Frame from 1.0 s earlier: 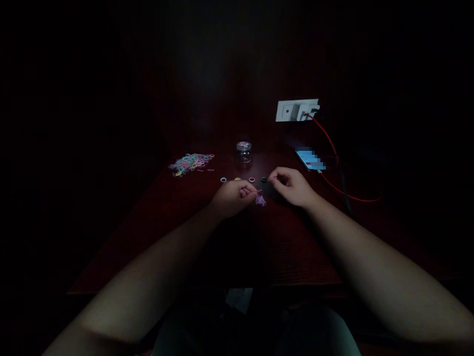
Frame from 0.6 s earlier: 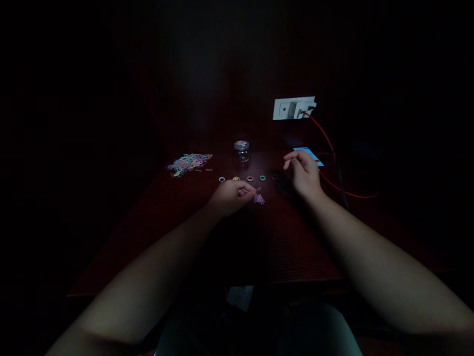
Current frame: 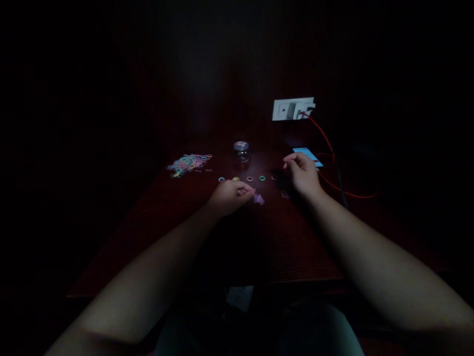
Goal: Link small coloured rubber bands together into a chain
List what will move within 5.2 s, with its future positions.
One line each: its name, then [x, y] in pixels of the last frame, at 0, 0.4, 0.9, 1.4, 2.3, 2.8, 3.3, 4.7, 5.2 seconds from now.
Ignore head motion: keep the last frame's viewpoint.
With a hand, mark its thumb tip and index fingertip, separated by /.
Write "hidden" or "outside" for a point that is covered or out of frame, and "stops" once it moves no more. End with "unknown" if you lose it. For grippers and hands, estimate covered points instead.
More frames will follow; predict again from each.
left hand: [253, 194]/[254, 193] [255, 196]/[255, 194] [255, 195]/[255, 194] [254, 196]/[255, 193] [251, 200]/[256, 202] [252, 201]/[257, 202] [253, 201]/[256, 203] [209, 175]/[211, 171] [215, 171]/[216, 170]
right hand: [287, 160]/[285, 161] [261, 190]/[257, 186] [260, 190]/[258, 190] [260, 190]/[258, 190] [264, 192]/[260, 192] [262, 191]/[260, 190] [263, 191]/[259, 193] [264, 185]/[260, 187] [268, 178]/[262, 181]

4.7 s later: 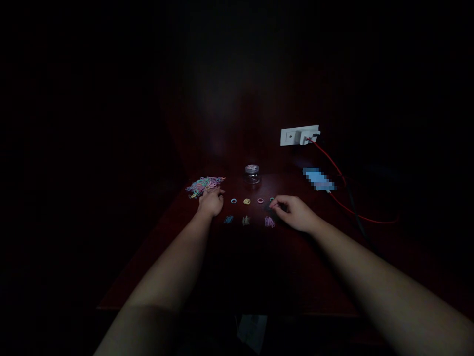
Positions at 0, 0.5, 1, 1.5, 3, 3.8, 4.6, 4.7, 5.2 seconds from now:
left hand: [222, 196]/[224, 192] [228, 193]/[229, 191] [265, 207]/[263, 204] [263, 208]/[261, 206] stops

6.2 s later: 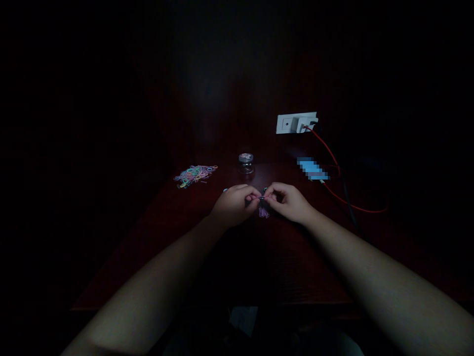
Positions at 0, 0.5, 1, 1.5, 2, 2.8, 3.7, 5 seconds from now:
small pink paper clip: [262, 198] [262, 197] [261, 200] [262, 205] [262, 209] hidden hidden hidden
small pink paper clip: [204, 181] [204, 181] [204, 181] [204, 181] [204, 181] [204, 181] hidden [256, 195]
left hand: [256, 201]/[260, 198] [257, 202]/[261, 201] [257, 203]/[258, 203] [254, 208]/[257, 207] [254, 209]/[257, 208] [257, 218]/[261, 219] [212, 186]/[212, 181] [253, 198]/[251, 193]
right hand: [265, 200]/[266, 201] [265, 201]/[266, 202] [266, 202]/[265, 203] [268, 204]/[265, 207] [268, 205]/[265, 207] [267, 205]/[264, 209] [269, 200]/[264, 202] [309, 168]/[304, 168]

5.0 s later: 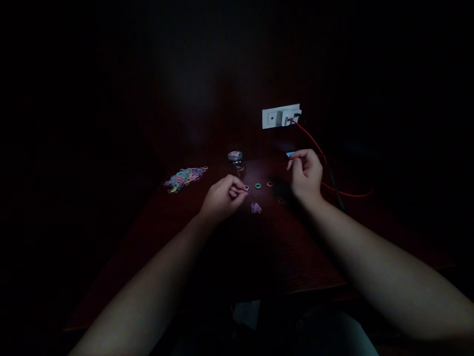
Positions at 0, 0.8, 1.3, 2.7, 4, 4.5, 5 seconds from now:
left hand: [244, 194]/[242, 190] [252, 200]/[242, 195] [250, 197]/[245, 191] [250, 200]/[247, 192] [252, 196]/[245, 188] stops
right hand: [296, 159]/[291, 159] [257, 200]/[252, 195] [256, 196]/[256, 196] [254, 197]/[256, 198] [255, 193]/[254, 194] stops

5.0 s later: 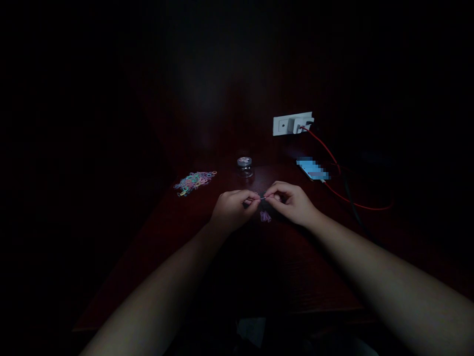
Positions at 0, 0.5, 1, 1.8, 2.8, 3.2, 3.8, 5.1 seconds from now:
small pink paper clip: [262, 198] [261, 199] [263, 209] hidden hidden hidden hidden hidden
left hand: [258, 201]/[260, 200] [256, 203]/[258, 200] [256, 213]/[258, 213] [253, 214]/[257, 214] [259, 219]/[264, 219] [259, 219]/[263, 220] [258, 220]/[264, 220] [256, 217]/[259, 218]
right hand: [267, 199]/[265, 199] [265, 200]/[265, 202] [267, 206]/[266, 209] [268, 207]/[266, 210] [271, 214]/[265, 213] [271, 210]/[264, 211] stops

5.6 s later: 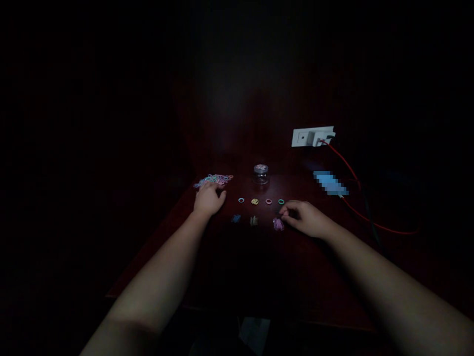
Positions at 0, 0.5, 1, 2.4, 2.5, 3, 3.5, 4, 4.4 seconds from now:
small pink paper clip: hidden hidden [196, 192] [276, 206] stops
left hand: [223, 191]/[220, 189] [199, 194]/[197, 196] [194, 193]/[194, 193] [274, 208]/[275, 204] [275, 208]/[276, 203] [272, 208]/[276, 203] [273, 209]/[277, 204] stops
right hand: [283, 217]/[280, 217] [283, 217]/[281, 217] [282, 217]/[280, 217] [277, 210]/[277, 211] stops

